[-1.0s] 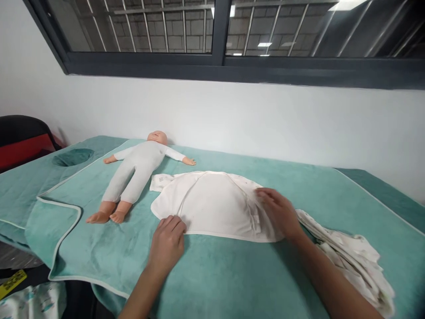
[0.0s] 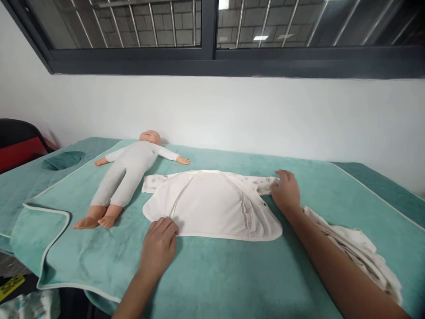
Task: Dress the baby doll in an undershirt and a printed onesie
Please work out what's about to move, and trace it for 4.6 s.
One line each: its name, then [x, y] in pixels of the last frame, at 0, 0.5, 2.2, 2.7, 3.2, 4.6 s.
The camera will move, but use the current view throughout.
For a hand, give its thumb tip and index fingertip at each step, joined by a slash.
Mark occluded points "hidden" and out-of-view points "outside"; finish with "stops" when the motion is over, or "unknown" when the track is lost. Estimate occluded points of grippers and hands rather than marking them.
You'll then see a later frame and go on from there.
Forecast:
baby doll: [135, 161] [135, 161] [135, 161] [137, 161] [174, 170] [213, 194]
white printed baby shirt: [211, 205] [213, 205] [200, 201] [200, 201] [200, 201] [195, 207]
left hand: [170, 230]/[176, 239] [168, 229]/[176, 234] [113, 173]/[109, 169] [117, 160]/[129, 167] [151, 173]/[162, 174] [167, 182]/[171, 181]
right hand: [273, 182]/[272, 171] [261, 186]/[262, 178] [159, 151]/[168, 146] [144, 138]/[143, 144] [173, 137]/[174, 148] [175, 176]/[179, 176]

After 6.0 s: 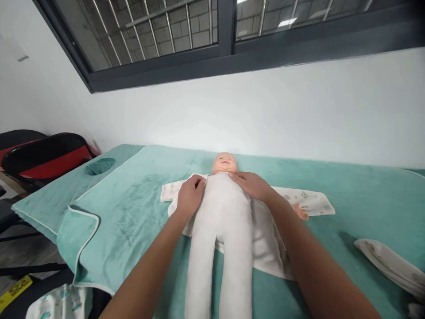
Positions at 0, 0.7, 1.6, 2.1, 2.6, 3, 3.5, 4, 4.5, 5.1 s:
baby doll: [223, 217] [223, 217] [227, 221] [225, 222] [228, 224] [217, 214] [212, 211] [221, 217] [218, 224] [218, 224]
white printed baby shirt: [256, 226] [253, 223] [219, 209] [216, 214] [218, 207] [218, 207] [249, 228] [251, 219] [226, 209] [212, 208]
left hand: [202, 179]/[203, 184] [180, 203]/[179, 208] [190, 232]/[196, 220] [189, 252]/[193, 248] [251, 184]/[253, 176] [268, 193]/[275, 188] [253, 192]/[258, 193] [263, 183]/[262, 183] [223, 170]/[229, 164] [187, 223]/[191, 214]
right hand: [229, 174]/[230, 182] [246, 192]/[249, 204] [245, 196]/[256, 208] [244, 195]/[252, 210] [248, 194]/[245, 206] [246, 208]/[237, 210] [283, 194]/[286, 203] [271, 193]/[262, 179] [237, 222]/[232, 214] [242, 261]/[234, 255]

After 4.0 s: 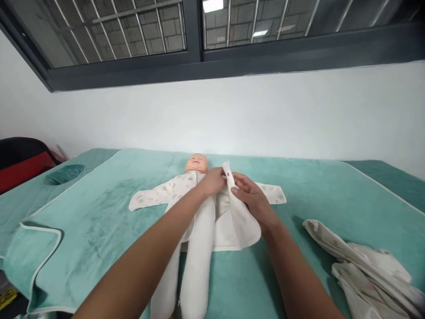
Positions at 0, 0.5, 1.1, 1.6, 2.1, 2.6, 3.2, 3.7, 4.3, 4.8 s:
white printed baby shirt: [219, 213] [191, 207] [162, 211] [164, 237] stops
white printed baby pants: [371, 275] [371, 275] [371, 275] [338, 258] outside outside hidden hidden outside outside
left hand: [230, 180]/[231, 179] [195, 170]/[201, 164] [159, 224]/[164, 215] [149, 233]/[158, 229] [168, 300]/[172, 288] [95, 230]/[76, 244] [37, 238]/[57, 219] [84, 276]/[116, 253] [117, 241]/[151, 216] outside
right hand: [231, 188]/[226, 176] [201, 216]/[198, 210] [207, 250]/[201, 246] [344, 261]/[347, 256] [203, 260]/[204, 252] [217, 275]/[209, 232] unknown

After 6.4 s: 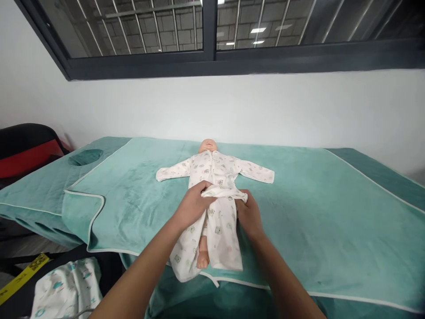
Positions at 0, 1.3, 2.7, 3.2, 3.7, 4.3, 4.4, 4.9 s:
white printed baby pants: [212, 229] [208, 223] [211, 245] [205, 260] [203, 256] [194, 231] [201, 228] [206, 224]
left hand: [217, 196]/[217, 195] [216, 199]/[215, 198] [192, 230]/[190, 222] unknown
right hand: [233, 196]/[232, 197] [216, 180]/[213, 181] [202, 222]/[202, 222] [205, 229]/[205, 230] [202, 225]/[201, 226] [202, 204]/[204, 204] [210, 198]/[209, 196] [231, 178]/[230, 185]

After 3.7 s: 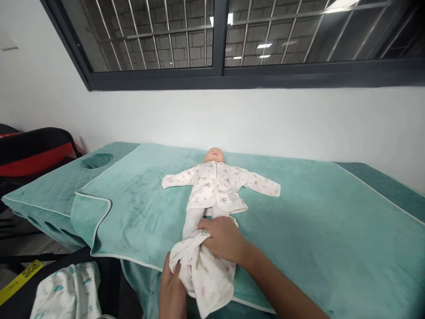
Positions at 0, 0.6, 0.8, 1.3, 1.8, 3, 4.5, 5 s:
baby doll: [212, 198] [212, 198] [212, 198] [214, 195] [226, 169] [223, 161] stops
white printed baby shirt: [216, 185] [216, 185] [216, 185] [216, 178] [227, 156] [234, 160] [240, 153] [240, 153]
white printed baby pants: [205, 270] [196, 242] [203, 240] [208, 236] [224, 199] [225, 198] [224, 194] [226, 191]
left hand: [186, 255]/[185, 244] [192, 201]/[192, 203] [191, 205]/[193, 198] [207, 189]/[203, 179] [223, 164]/[218, 157] [197, 162]/[194, 157] [215, 156]/[213, 158] [220, 156]/[217, 157]
right hand: [205, 237]/[203, 238] [205, 214]/[207, 215] [213, 209]/[213, 206] [235, 190]/[234, 196] [239, 165]/[237, 164] [264, 163]/[265, 163] [237, 156]/[241, 159] [230, 152]/[229, 154]

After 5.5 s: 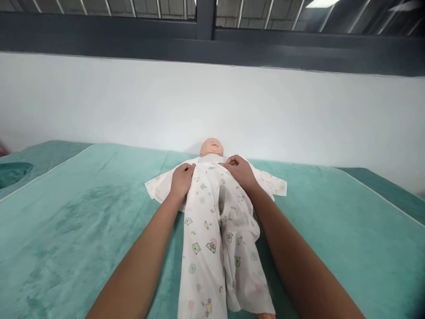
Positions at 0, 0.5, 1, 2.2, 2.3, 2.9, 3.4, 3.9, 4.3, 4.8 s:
baby doll: [214, 188] [214, 188] [214, 188] [214, 188] [214, 188] [219, 181] stops
left hand: [195, 165]/[193, 176] [199, 169]/[198, 176] [199, 165]/[198, 173] [195, 204]/[200, 192] [196, 203]/[200, 191] [198, 190]/[198, 187] [199, 183]/[196, 183] [201, 192]/[200, 185] [202, 183]/[199, 183] [198, 180]/[196, 176]
right hand: [222, 165]/[228, 168] [229, 167]/[235, 175] [220, 164]/[230, 172] [242, 198]/[242, 194] [242, 198]/[241, 193] [242, 186]/[243, 188] [238, 185]/[238, 180] [239, 190]/[238, 188] [236, 189]/[237, 184] [239, 185]/[238, 181]

